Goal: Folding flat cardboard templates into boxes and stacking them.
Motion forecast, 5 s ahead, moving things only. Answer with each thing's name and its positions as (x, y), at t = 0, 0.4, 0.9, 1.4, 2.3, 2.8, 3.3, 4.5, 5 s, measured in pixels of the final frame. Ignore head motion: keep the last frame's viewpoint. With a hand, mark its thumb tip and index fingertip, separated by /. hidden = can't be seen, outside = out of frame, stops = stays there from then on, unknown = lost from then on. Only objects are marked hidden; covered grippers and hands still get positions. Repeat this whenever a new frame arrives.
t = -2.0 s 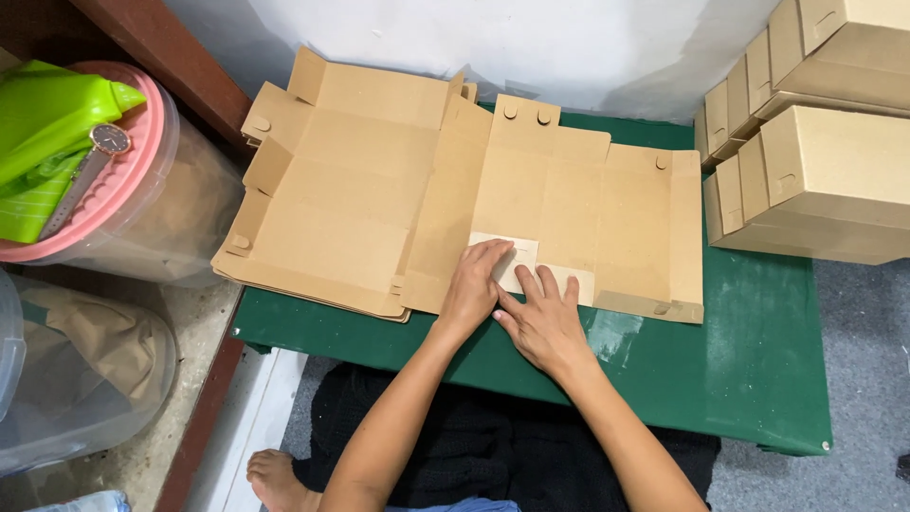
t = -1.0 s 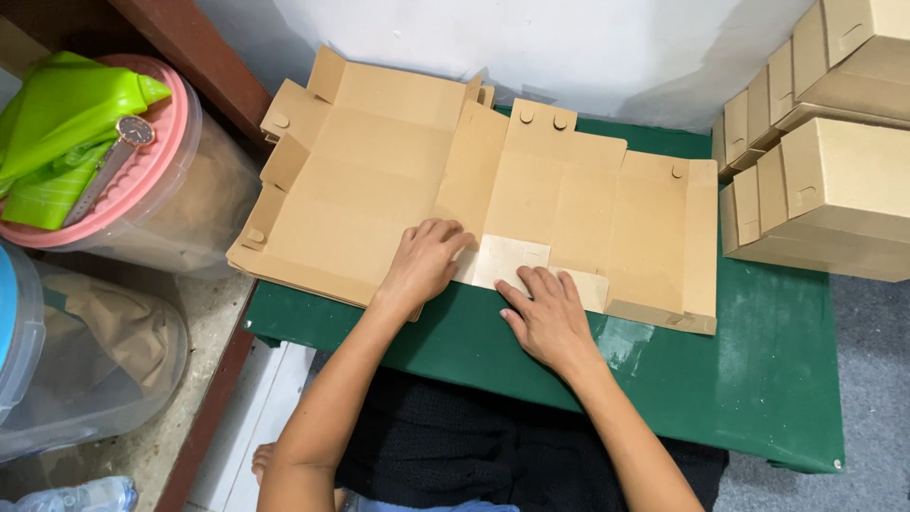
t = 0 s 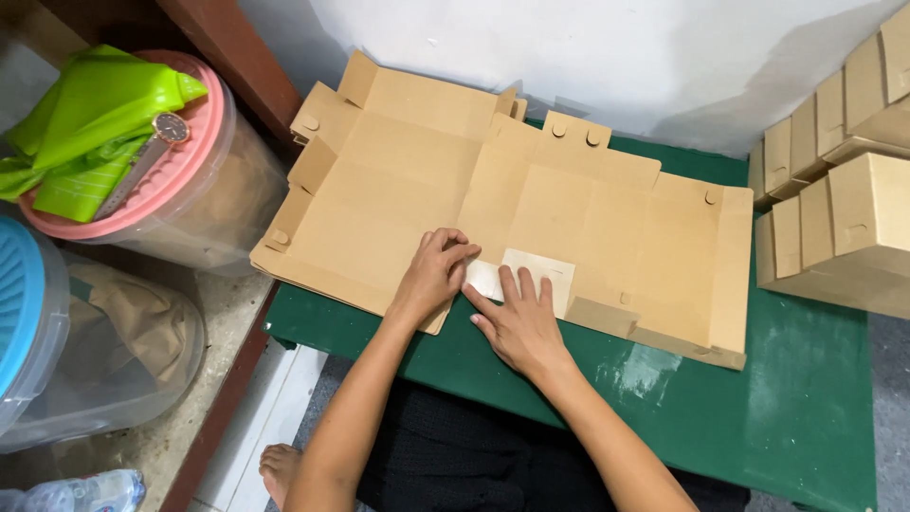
brown cardboard box template: (597, 242) (598, 233) (600, 233) (598, 234) (601, 237) (603, 237) (571, 239) stops
left hand: (460, 262)/(478, 254) (468, 266)/(476, 263) (466, 262)/(480, 260) (481, 268)/(484, 267) (547, 297)/(540, 265) (565, 295)/(562, 257) (536, 302)/(532, 264) (646, 335)/(648, 291) (644, 337)/(646, 292)
right hand: (472, 314)/(463, 284) (464, 314)/(465, 284) (485, 325)/(480, 295) (495, 316)/(492, 295) (601, 321)/(609, 317) (591, 322)/(599, 307) (564, 325)/(563, 307) (686, 228)/(701, 178) (695, 239)/(697, 223)

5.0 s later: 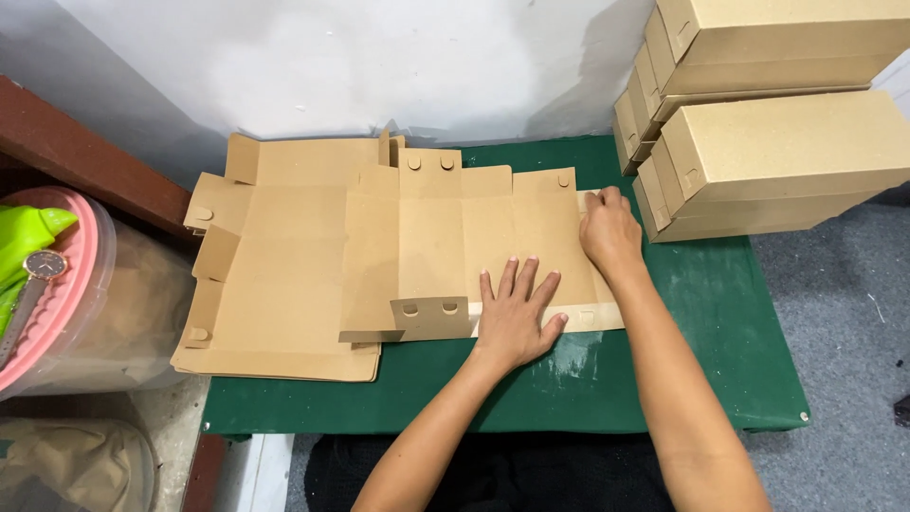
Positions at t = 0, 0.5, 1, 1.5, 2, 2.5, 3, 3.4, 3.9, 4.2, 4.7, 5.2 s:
left hand: (563, 320)/(556, 277) (585, 312)/(571, 257) (589, 310)/(569, 251) (589, 311)/(565, 251) (547, 246)/(535, 210) (539, 240)/(532, 212) (536, 237)/(532, 202) (536, 234)/(526, 203) (536, 234)/(519, 203) (537, 234)/(532, 202) (537, 234)/(528, 203) (559, 282)/(556, 243)
right hand: (590, 215)/(589, 200) (590, 201)/(586, 193) (596, 203)/(592, 160) (593, 213)/(570, 197) (569, 215)/(554, 204) (544, 216)/(549, 197) (540, 220)/(542, 202) (539, 219)/(543, 202) (541, 218)/(555, 199) (540, 220)/(540, 205) stops

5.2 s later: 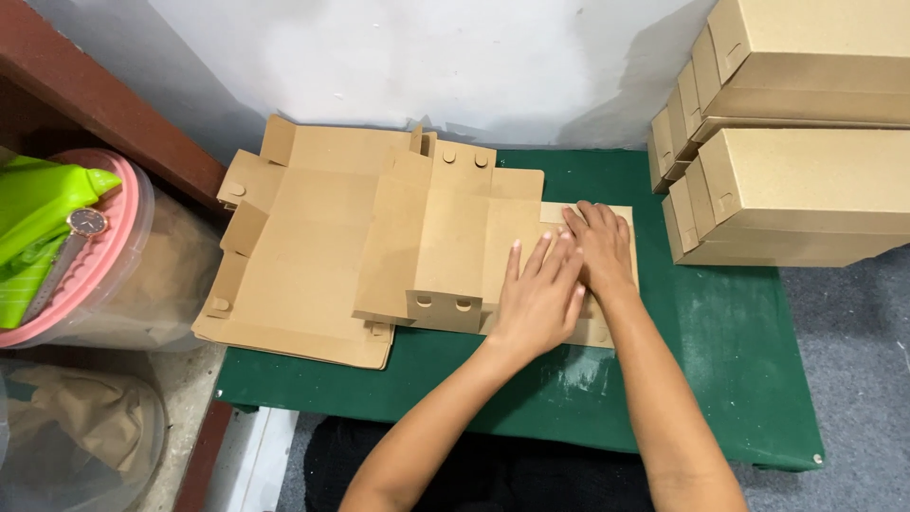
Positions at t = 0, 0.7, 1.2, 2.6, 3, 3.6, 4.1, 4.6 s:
brown cardboard box template: (499, 253) (510, 258) (512, 261) (518, 265) (519, 265) (521, 272) stops
left hand: (578, 292)/(579, 254) (555, 311)/(549, 272) (540, 284)/(522, 239) (529, 264)/(511, 228) (530, 265)/(510, 228) (492, 240)/(485, 217) (488, 232)/(482, 206) (485, 233)/(463, 208)
right hand: (563, 236)/(565, 214) (551, 208)/(580, 170) (538, 225)/(540, 207) (510, 203)/(530, 167) (509, 187)/(525, 166) (489, 228)/(489, 216) (494, 232)/(488, 214) (491, 231)/(497, 211)

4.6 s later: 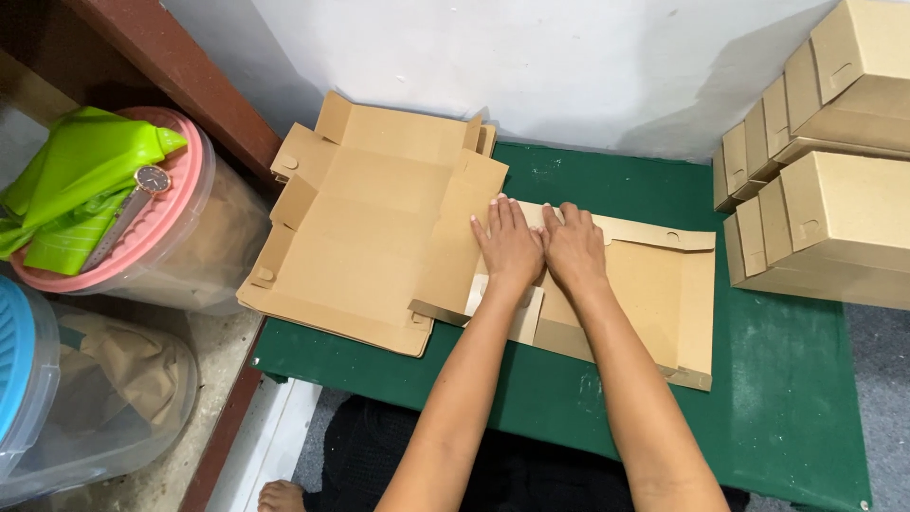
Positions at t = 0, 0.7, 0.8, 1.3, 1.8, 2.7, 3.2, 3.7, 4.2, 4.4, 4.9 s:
left hand: (534, 233)/(513, 204) (460, 161)/(451, 144) (458, 154)/(473, 157) (481, 217)/(480, 213) (498, 225)/(490, 196) (509, 222)/(496, 193) (509, 224)/(478, 191) (513, 224)/(458, 189) (483, 196)/(452, 177) (455, 171)/(452, 156) (494, 205)/(521, 204)
right hand: (541, 231)/(547, 211) (543, 231)/(549, 212) (543, 230)/(549, 212) (542, 230)/(548, 212) (544, 229)/(546, 211) (542, 231)/(558, 211) (561, 231)/(593, 216) (599, 238)/(636, 226) (646, 292)/(643, 277) (668, 333)/(662, 320) (639, 390)/(660, 349)

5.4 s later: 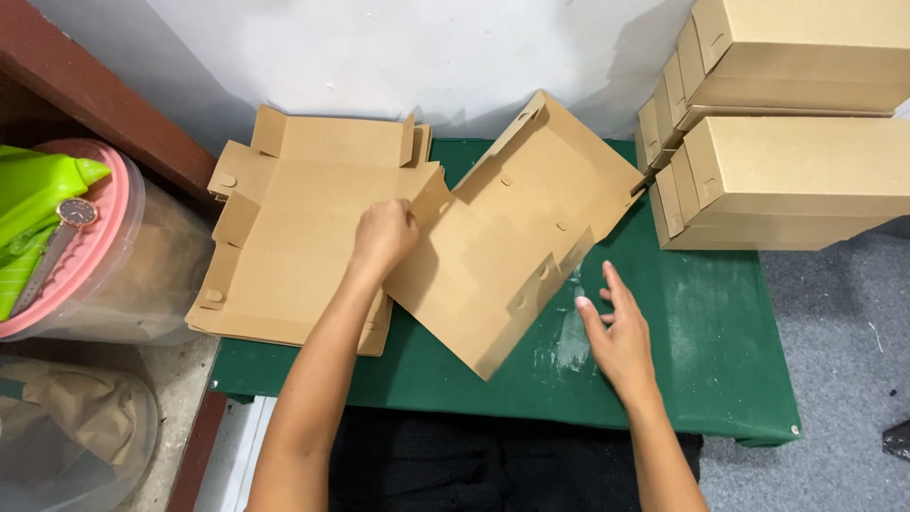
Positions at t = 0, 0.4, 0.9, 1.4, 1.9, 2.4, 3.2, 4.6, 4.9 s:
brown cardboard box template: (515, 235) (521, 263) (546, 239) (548, 246) (545, 245) (545, 243) (546, 245) (554, 226) (556, 225)
left hand: (410, 219)/(410, 224) (413, 284)/(413, 293) (440, 271)/(443, 267) (440, 288)/(417, 250) (441, 298)/(469, 282) (469, 334)/(472, 313) (472, 312)/(454, 293) (480, 284)/(465, 255) (475, 269)/(476, 259)
right hand: (580, 304)/(607, 265) (543, 335)/(595, 279) (621, 287)/(625, 266) (644, 295)/(650, 279) (658, 311)/(673, 314) (631, 338)/(623, 315) (623, 358)/(623, 305) (483, 279)/(485, 278) (482, 266)/(489, 290)

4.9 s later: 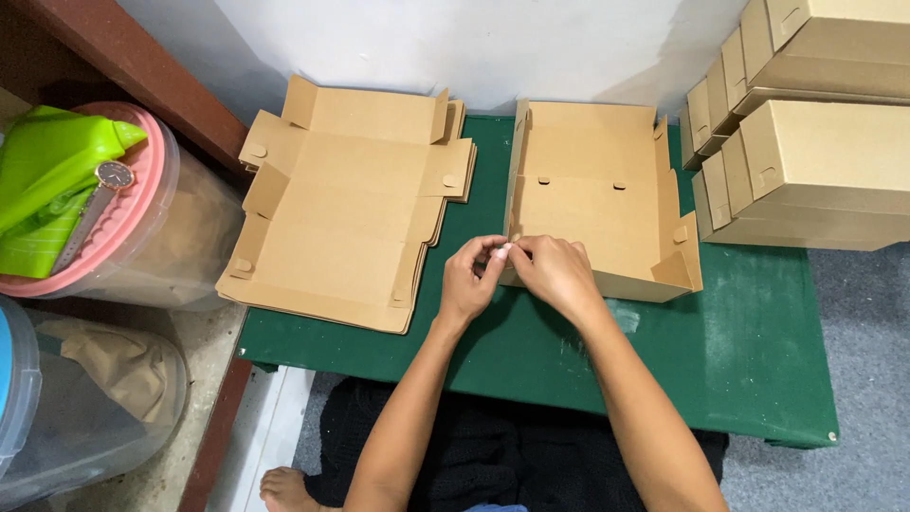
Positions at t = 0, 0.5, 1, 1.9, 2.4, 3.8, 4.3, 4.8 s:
left hand: (504, 251)/(505, 241) (496, 253)/(496, 238) (479, 254)/(487, 237) (493, 260)/(486, 231) (503, 261)/(494, 231) (505, 250)/(495, 237) (619, 265)/(622, 234) (673, 269)/(679, 272)
right hand: (511, 248)/(517, 273) (509, 248)/(504, 269) (511, 253)/(506, 265) (503, 267)/(501, 263) (503, 265)/(502, 261) (544, 241)/(540, 242) (720, 255)/(721, 258) (705, 278)/(689, 282)

